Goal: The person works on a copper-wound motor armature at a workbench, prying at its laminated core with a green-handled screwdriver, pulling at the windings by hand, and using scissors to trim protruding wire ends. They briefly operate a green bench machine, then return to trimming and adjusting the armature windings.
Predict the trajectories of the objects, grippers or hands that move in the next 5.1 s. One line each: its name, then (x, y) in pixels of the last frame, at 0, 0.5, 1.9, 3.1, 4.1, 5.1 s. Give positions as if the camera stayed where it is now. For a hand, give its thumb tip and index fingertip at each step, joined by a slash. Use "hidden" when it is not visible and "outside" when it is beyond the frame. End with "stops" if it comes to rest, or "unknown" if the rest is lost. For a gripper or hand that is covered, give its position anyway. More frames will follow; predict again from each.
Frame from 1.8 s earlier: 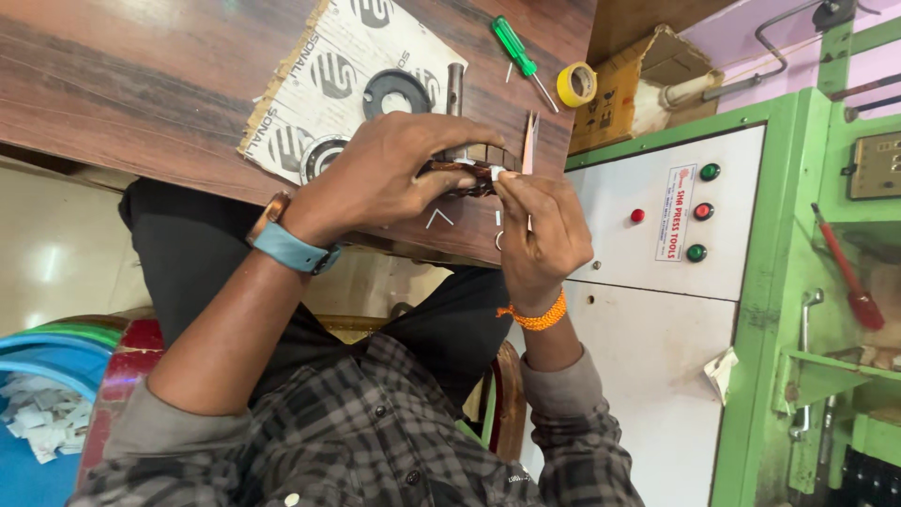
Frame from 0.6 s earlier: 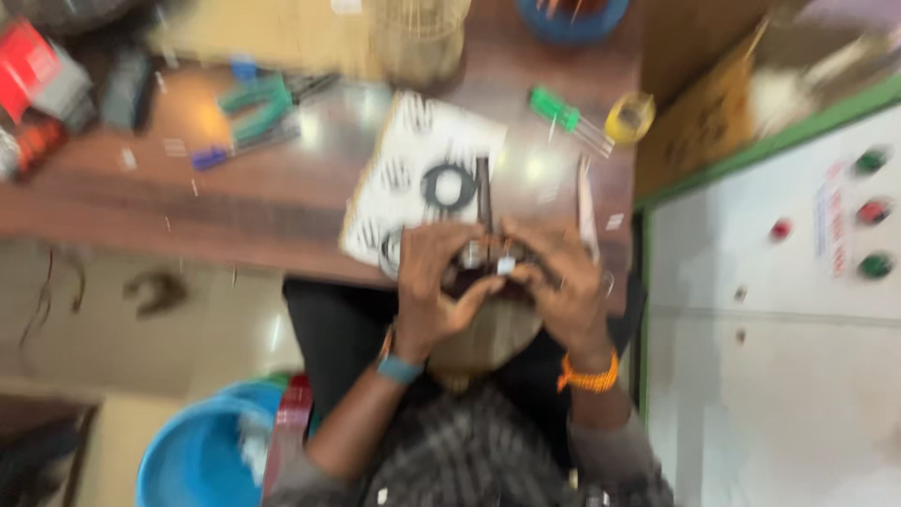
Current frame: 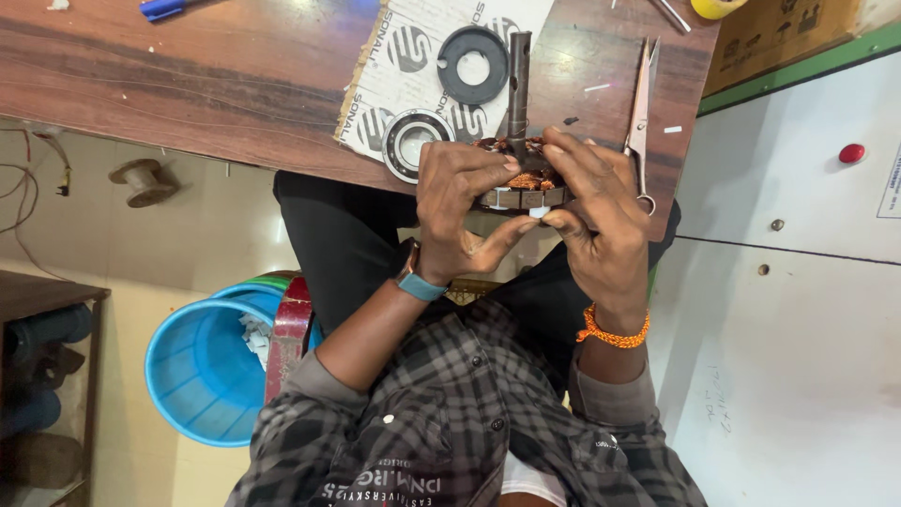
copper-wound motor armature: (518, 180) (527, 182) (523, 184) (532, 147) (543, 100) (550, 120)
green-handled screwdriver: (667, 11) (667, 11) (667, 11) (667, 11) (667, 11) outside
steel motor shaft: (518, 85) (531, 85) (527, 95) (519, 53) (499, 24) (517, 32)
left hand: (542, 219)/(511, 171) (555, 225)/(525, 175) (541, 231)/(510, 194) (540, 188)/(524, 132) (526, 130)/(529, 72) (555, 139)/(536, 106)
right hand: (533, 218)/(552, 144) (550, 224)/(568, 155) (548, 227)/(563, 171) (562, 168)/(584, 118) (568, 133)/(559, 106) outside

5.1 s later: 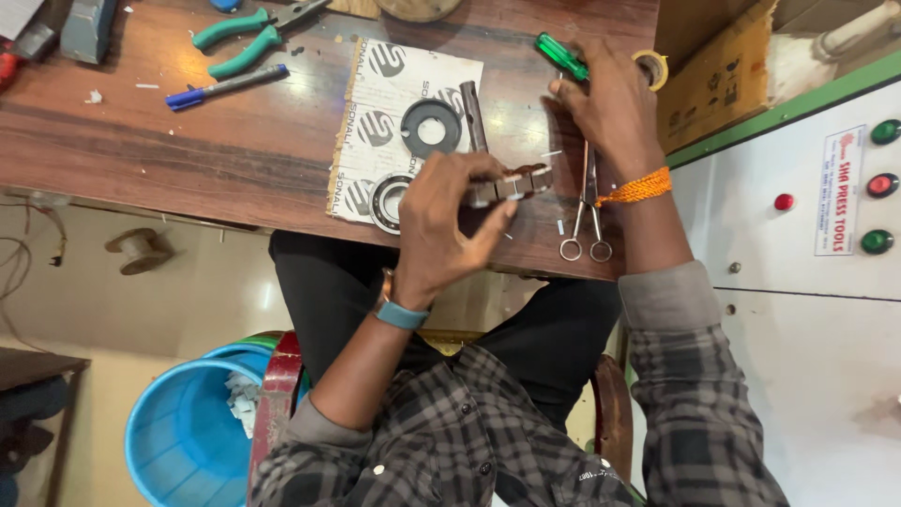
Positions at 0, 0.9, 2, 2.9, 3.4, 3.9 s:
copper-wound motor armature: (507, 186) (504, 229) (515, 225) (529, 217) (521, 203) (508, 187)
green-handled screwdriver: (572, 65) (651, 257) (608, 291) (610, 268) (632, 204) (623, 197)
steel motor shaft: (474, 118) (477, 175) (504, 164) (512, 150) (493, 134) (480, 119)
left hand: (513, 201)/(494, 174) (529, 273)/(507, 246) (540, 279)/(528, 244) (545, 271)/(542, 211) (534, 246)/(533, 186) (519, 212)/(519, 159)
right hand: (564, 83)/(580, 43) (652, 286)/(655, 249) (586, 290)/(622, 274) (551, 245)/(567, 244) (569, 209)/(586, 200) (565, 194)/(584, 181)

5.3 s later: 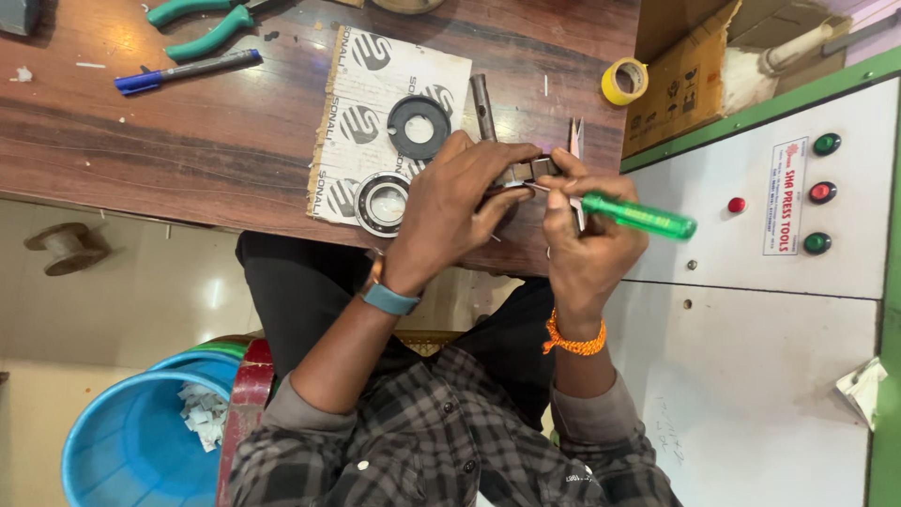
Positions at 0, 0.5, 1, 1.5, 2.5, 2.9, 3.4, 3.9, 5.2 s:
copper-wound motor armature: (515, 175) (501, 179) (510, 187) (523, 188) (501, 183) (508, 183) (506, 189) (510, 189) (514, 222)
green-handled screwdriver: (611, 208) (611, 196) (615, 198) (623, 233) (636, 226) (627, 216) (628, 211) (624, 207) (684, 235)
steel motor shaft: (483, 110) (475, 123) (485, 126) (493, 128) (474, 130) (489, 125) (488, 127) (477, 131) (503, 147)
left hand: (525, 199)/(534, 139) (502, 204)/(500, 154) (523, 218)/(526, 156) (524, 207)/(534, 164) (492, 204)/(487, 158) (500, 207)/(507, 155) (496, 216)/(509, 154) (521, 214)/(517, 166) (531, 255)/(518, 207)
right hand: (551, 190)/(570, 182) (564, 187)/(583, 179) (561, 199)/(579, 185) (555, 211)/(572, 204) (580, 195)/(598, 186) (571, 196)/(587, 188) (571, 200)/(582, 187) (564, 203)/(567, 187) (633, 250)/(636, 229)

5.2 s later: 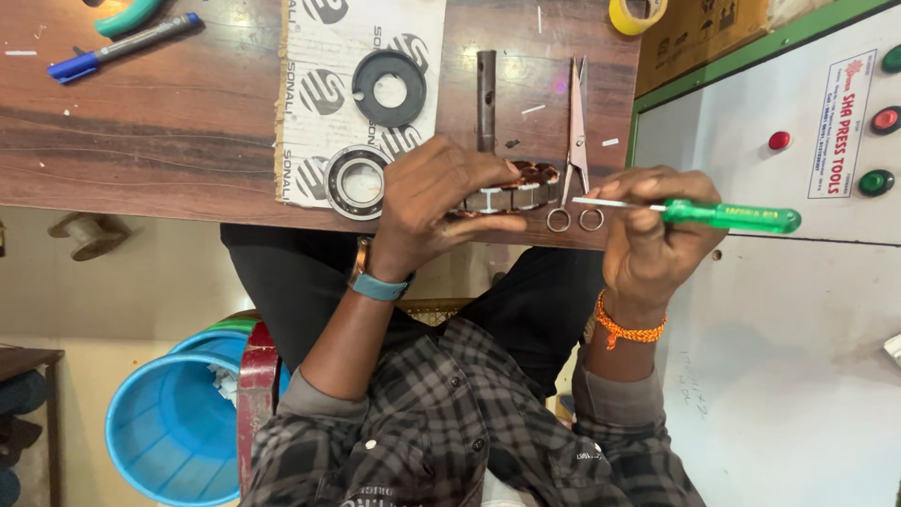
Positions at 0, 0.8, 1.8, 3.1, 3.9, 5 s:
copper-wound motor armature: (504, 189) (499, 156) (505, 158) (546, 184) (489, 120) (504, 166)
green-handled screwdriver: (690, 213) (625, 180) (609, 234) (431, 97) stops
steel motor shaft: (486, 101) (472, 79) (478, 80) (600, 125) (478, 141) (547, 100)
left hand: (525, 225)/(507, 172) (506, 184)/(503, 133) (514, 177)/(519, 124) (389, 205)/(333, 128) (346, 202)/(330, 180) (383, 211)/(364, 203)
right hand: (641, 215)/(647, 189) (549, 169)/(566, 140) (548, 178)/(558, 165) (609, 128)/(571, 121) (529, 80)/(488, 76) (568, 129)/(521, 116)

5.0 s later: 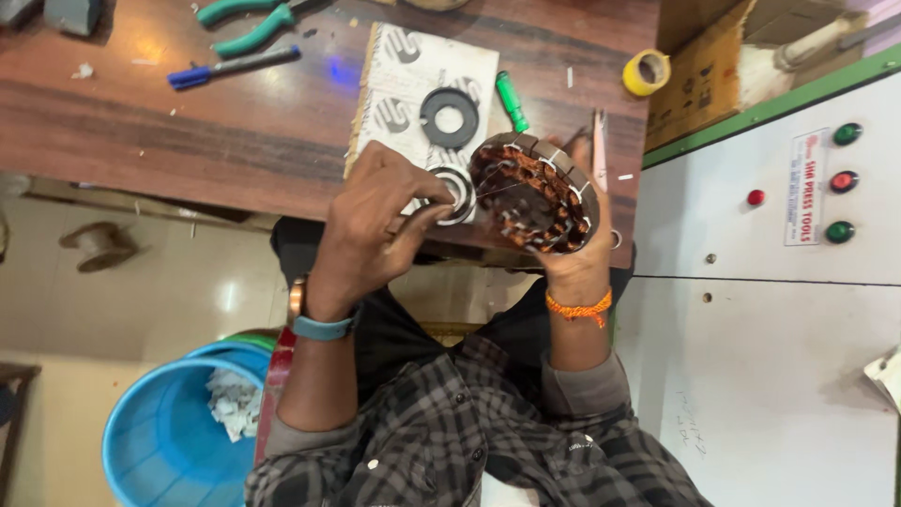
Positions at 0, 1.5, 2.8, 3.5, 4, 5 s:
copper-wound motor armature: (535, 193) (447, 183) (317, 79) (256, 102) (448, 75) (448, 130)
steel motor shaft: (574, 141) (456, 164) (396, 149) (440, 41) outside outside
black plastic ring cover: (449, 118) (449, 118) (449, 118) (504, 1) (514, 4) (530, 11)
left hand: (449, 211)/(438, 200) (391, 192)/(377, 164) (322, 171)/(227, 8) (271, 224)/(144, 45) (472, 146)/outside (459, 180)/(459, 77)
right hand: (591, 165)/(553, 152) (573, 177)/(557, 172) (394, 227)/(408, 159) (446, 33)/(461, 3) outside outside

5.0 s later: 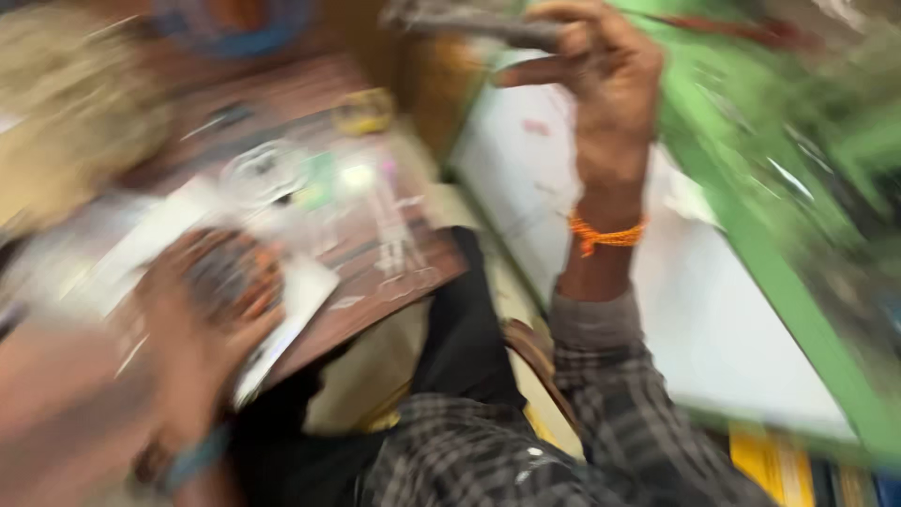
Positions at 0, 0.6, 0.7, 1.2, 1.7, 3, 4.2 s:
copper-wound motor armature: (225, 276) (244, 239) (239, 245) (215, 262) (229, 284) (228, 284) (234, 300)
steel motor shaft: (479, 24) (888, 367) (859, 335) (811, 169) hidden hidden hidden
left hand: (273, 304)/(198, 229) (326, 262)/(276, 183) (318, 266)/(265, 186) (304, 248)/(236, 159) (232, 356)/(97, 304) (271, 385)/(181, 369) (345, 367)/(149, 282)
right hand: (572, 42)/(543, 31) outside outside (861, 173)/(864, 174) unknown

